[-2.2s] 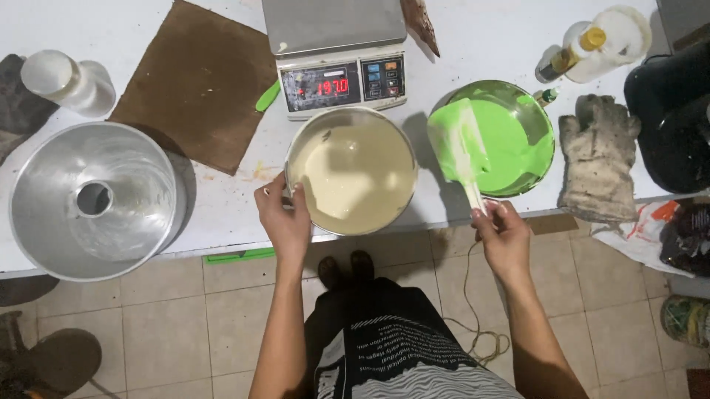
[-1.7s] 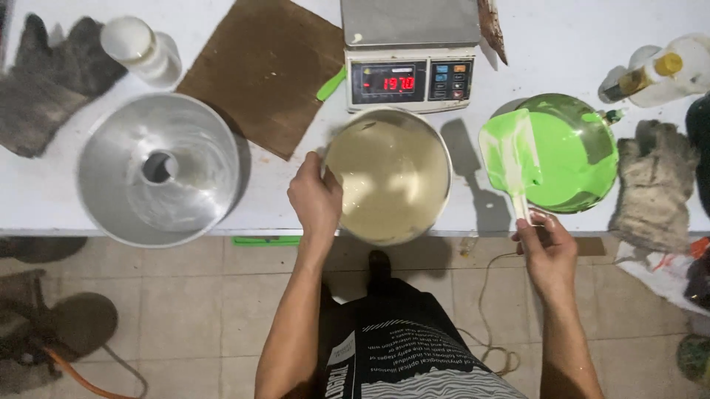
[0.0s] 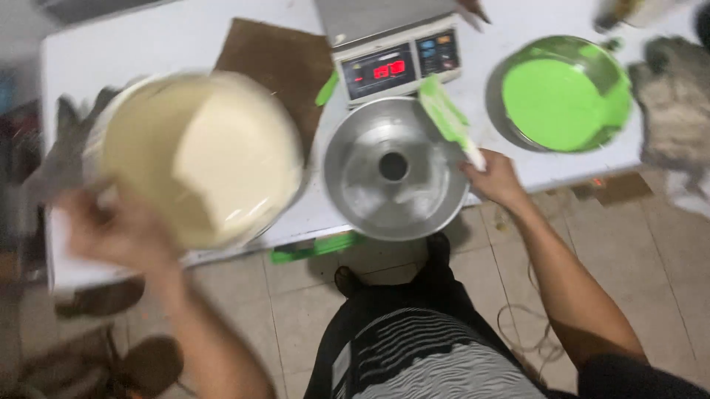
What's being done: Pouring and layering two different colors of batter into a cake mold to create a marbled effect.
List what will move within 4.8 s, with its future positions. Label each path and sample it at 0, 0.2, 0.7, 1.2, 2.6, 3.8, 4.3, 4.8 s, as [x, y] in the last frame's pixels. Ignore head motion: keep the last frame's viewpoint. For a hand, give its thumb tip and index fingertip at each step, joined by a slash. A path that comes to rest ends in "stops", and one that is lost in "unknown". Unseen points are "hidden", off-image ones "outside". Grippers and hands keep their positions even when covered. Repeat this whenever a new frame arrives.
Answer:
metal bowl of cream batter: [196, 162] [289, 121] [321, 94] [313, 96] [297, 97] [259, 118] [188, 207] [181, 182]
long white spatula: [457, 131] [495, 141] [514, 149] [495, 154] [448, 121] [411, 121] [530, 80] [676, 128]
left hand: [111, 181]/[89, 197] [221, 141]/[220, 130] [270, 98]/[277, 77] [253, 113]/[264, 95] [230, 108]/[235, 98] [201, 155]/[203, 166] [152, 257]/[142, 259] [504, 124]/[475, 117]
right hand: [463, 167]/[464, 161] [506, 168]/[504, 171] [535, 178]/[542, 200] [515, 182]/[521, 204] [484, 140]/[478, 127] [455, 125]/[434, 111] [572, 113]/[560, 89] [669, 172]/[663, 175]

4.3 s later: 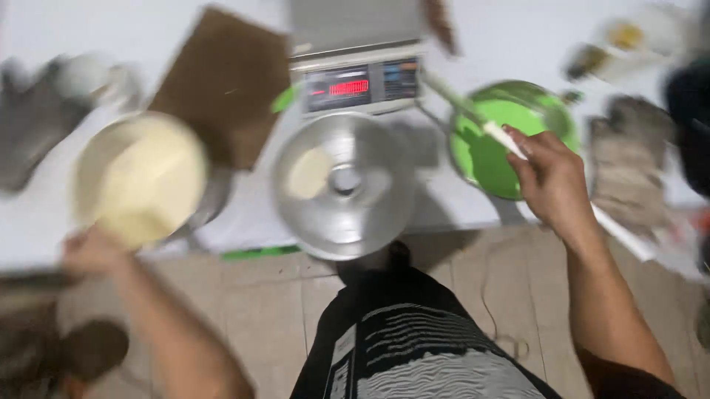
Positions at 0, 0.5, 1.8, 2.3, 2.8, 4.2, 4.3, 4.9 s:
metal bowl of cream batter: [142, 181] [126, 161] stops
metal bowl of green batter: [514, 140] [526, 135] [199, 167] [188, 170] [255, 103] [243, 128] [241, 129] [226, 140]
long white spatula: [479, 120] [618, 190] [431, 57] [426, 98] [453, 105] [428, 132] [426, 132] [401, 112]
left hand: [91, 227]/[80, 227] [458, 156]/[436, 143] [161, 260]/[154, 269] [149, 271]/[139, 278] [184, 165]/[181, 171] [184, 173]/[181, 183] [184, 173]/[182, 183] [179, 187]/[165, 170]
right hand: [513, 160]/[506, 135] [604, 232]/[599, 234] [408, 76]/[410, 84] [408, 130]/[414, 131] [458, 141]/[468, 122] [451, 167]/[453, 155] [449, 167]/[453, 156] [430, 117]/[428, 112]

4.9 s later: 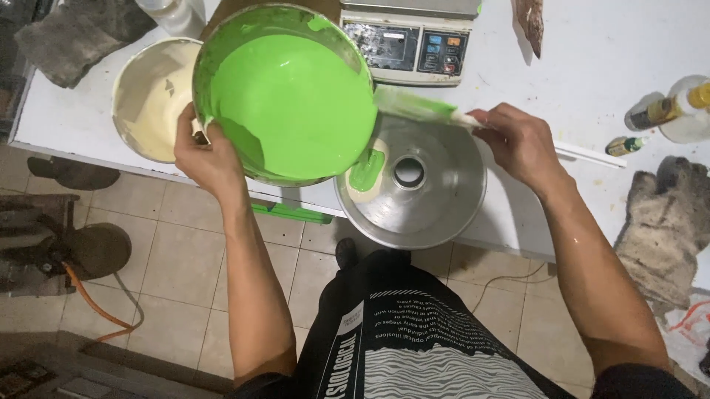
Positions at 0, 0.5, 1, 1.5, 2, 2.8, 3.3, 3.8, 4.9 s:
metal bowl of cream batter: [162, 98] [162, 98] [162, 98] [162, 98] [162, 98] [182, 94] [341, 75] [447, 92] [465, 98]
metal bowl of green batter: hidden [235, 84] hidden [212, 101] [317, 103] [407, 159] stops
aluminum ring cake mold: [409, 173] [409, 173] [409, 173] [409, 173] [465, 184] stops
long white spatula: [446, 114] [411, 154] [417, 103] [513, 82] [550, 142] [553, 141] [533, 133] [501, 149] [503, 149]
left hand: [211, 133]/[202, 113] [223, 129]/[207, 107] [206, 140]/[185, 119] [227, 121]/[215, 97] [272, 149]/[253, 135] [120, 147]/[118, 141] [245, 65]/[254, 90] [365, 79]/[370, 101] [382, 83]/[391, 105]
right hand: [474, 126]/[474, 120] [448, 161]/[441, 156] [451, 121]/[441, 112] [524, 125]/[524, 110] [535, 187]/[537, 184] [547, 187]/[545, 185] [548, 188]/[547, 166] [530, 196]/[530, 168] [532, 194]/[531, 168]

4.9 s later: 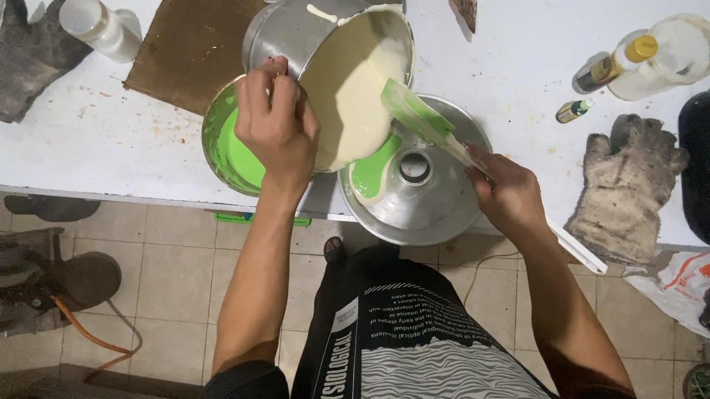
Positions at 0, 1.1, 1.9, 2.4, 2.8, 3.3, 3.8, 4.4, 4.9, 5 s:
metal bowl of cream batter: [335, 84] [332, 90] [229, 82] [104, 136] stops
metal bowl of green batter: [233, 144] [233, 144] [233, 144] [233, 144] [233, 144] [245, 111] [309, 97] [320, 93] [311, 93] [306, 95]
long white spatula: [439, 131] [454, 137] [424, 156] [421, 154] [424, 158] [438, 151] [439, 154] [442, 155] [453, 134] [444, 139]
left hand: [278, 79]/[291, 101] [273, 86]/[286, 99] [144, 105]/[135, 120] [77, 200]/[74, 205] [218, 192]/[214, 194] [203, 154]/[202, 154] [235, 124]/[235, 129] [242, 112]/[241, 118] [233, 115]/[229, 121] [230, 120]/[226, 127]
right hand: [473, 172]/[469, 146] [490, 170]/[485, 147] [463, 164]/[447, 155] [469, 166]/[455, 149] [471, 171]/[454, 153] [479, 169]/[466, 152] [480, 175]/[470, 162] [480, 177]/[471, 163] [491, 153]/[484, 140] [480, 154]/[472, 142]

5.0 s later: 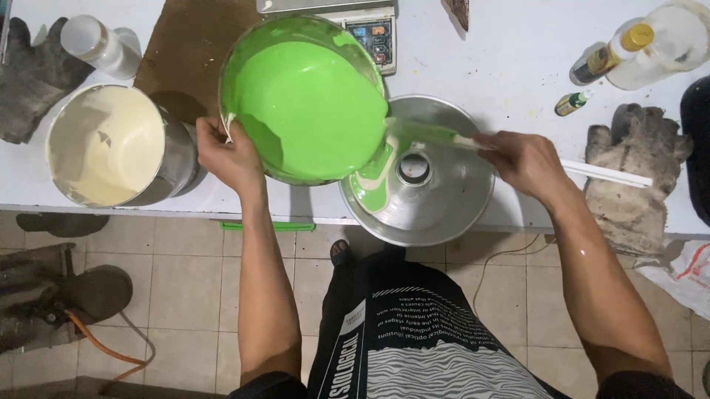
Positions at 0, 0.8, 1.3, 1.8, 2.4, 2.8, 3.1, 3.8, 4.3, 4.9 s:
metal bowl of cream batter: [112, 145] [112, 145] [112, 138] [286, 87] [334, 79] [342, 82] [343, 83] [342, 87] [336, 86] [332, 80]
metal bowl of green batter: [303, 100] [244, 138] stops
long white spatula: [444, 136] [432, 151] [438, 149] [438, 144] [445, 148] [447, 148] [451, 150] [453, 148] [458, 136] [431, 146]
left hand: [230, 127]/[227, 134] [134, 203]/[146, 206] [71, 205]/[74, 205] [206, 106]/[209, 101] [280, 94]/[288, 110] [290, 97]/[299, 113] [292, 101]/[302, 112] [291, 100]/[302, 113] [286, 101]/[298, 114] [258, 85]/[260, 70]
right hand: [481, 150]/[472, 139] [485, 162]/[468, 147] [480, 166]/[470, 151] [482, 167]/[470, 151] [487, 174]/[476, 157] [489, 174]/[478, 157] [488, 174]/[479, 157] [491, 172]/[482, 155] [498, 156]/[490, 138] [475, 152]/[459, 142]

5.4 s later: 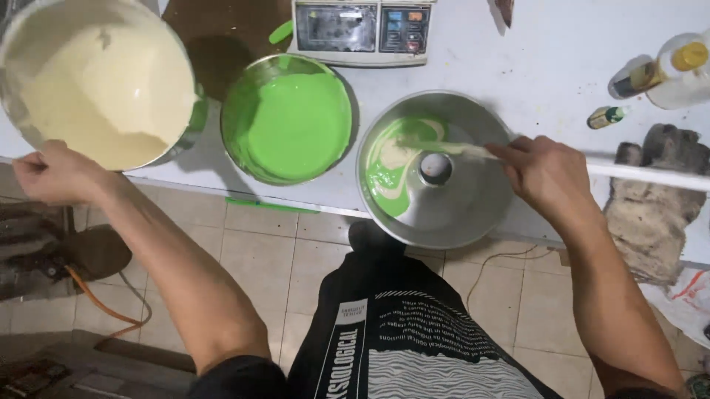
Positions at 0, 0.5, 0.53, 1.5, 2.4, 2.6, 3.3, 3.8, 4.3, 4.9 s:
metal bowl of cream batter: [98, 82] [121, 106] stops
metal bowl of green batter: [286, 119] [286, 119] [286, 119] [306, 92] [387, 76] [381, 78] [342, 91] [327, 66] [294, 106] [268, 121]
long white spatula: [453, 149] [461, 160] [463, 159] [497, 145] [505, 152] [504, 152] [475, 143] [442, 155] [414, 118] [404, 118]
left hand: [57, 164]/[53, 172] [119, 174]/[117, 190] [152, 183]/[148, 190] [224, 127]/[221, 135] [270, 99]/[270, 107] [268, 98]/[268, 107] [250, 105]/[243, 112] [245, 98]/[238, 105] [230, 132]/[223, 138] [224, 146]/[218, 155]
right hand: [509, 160]/[485, 149] [517, 182]/[500, 165] [518, 183]/[503, 164] [526, 191]/[520, 178] [527, 195]/[523, 180] [526, 195]/[523, 180] [515, 168]/[511, 155] [486, 165]/[482, 156] [477, 125]/[443, 115] [442, 122]/[452, 134]

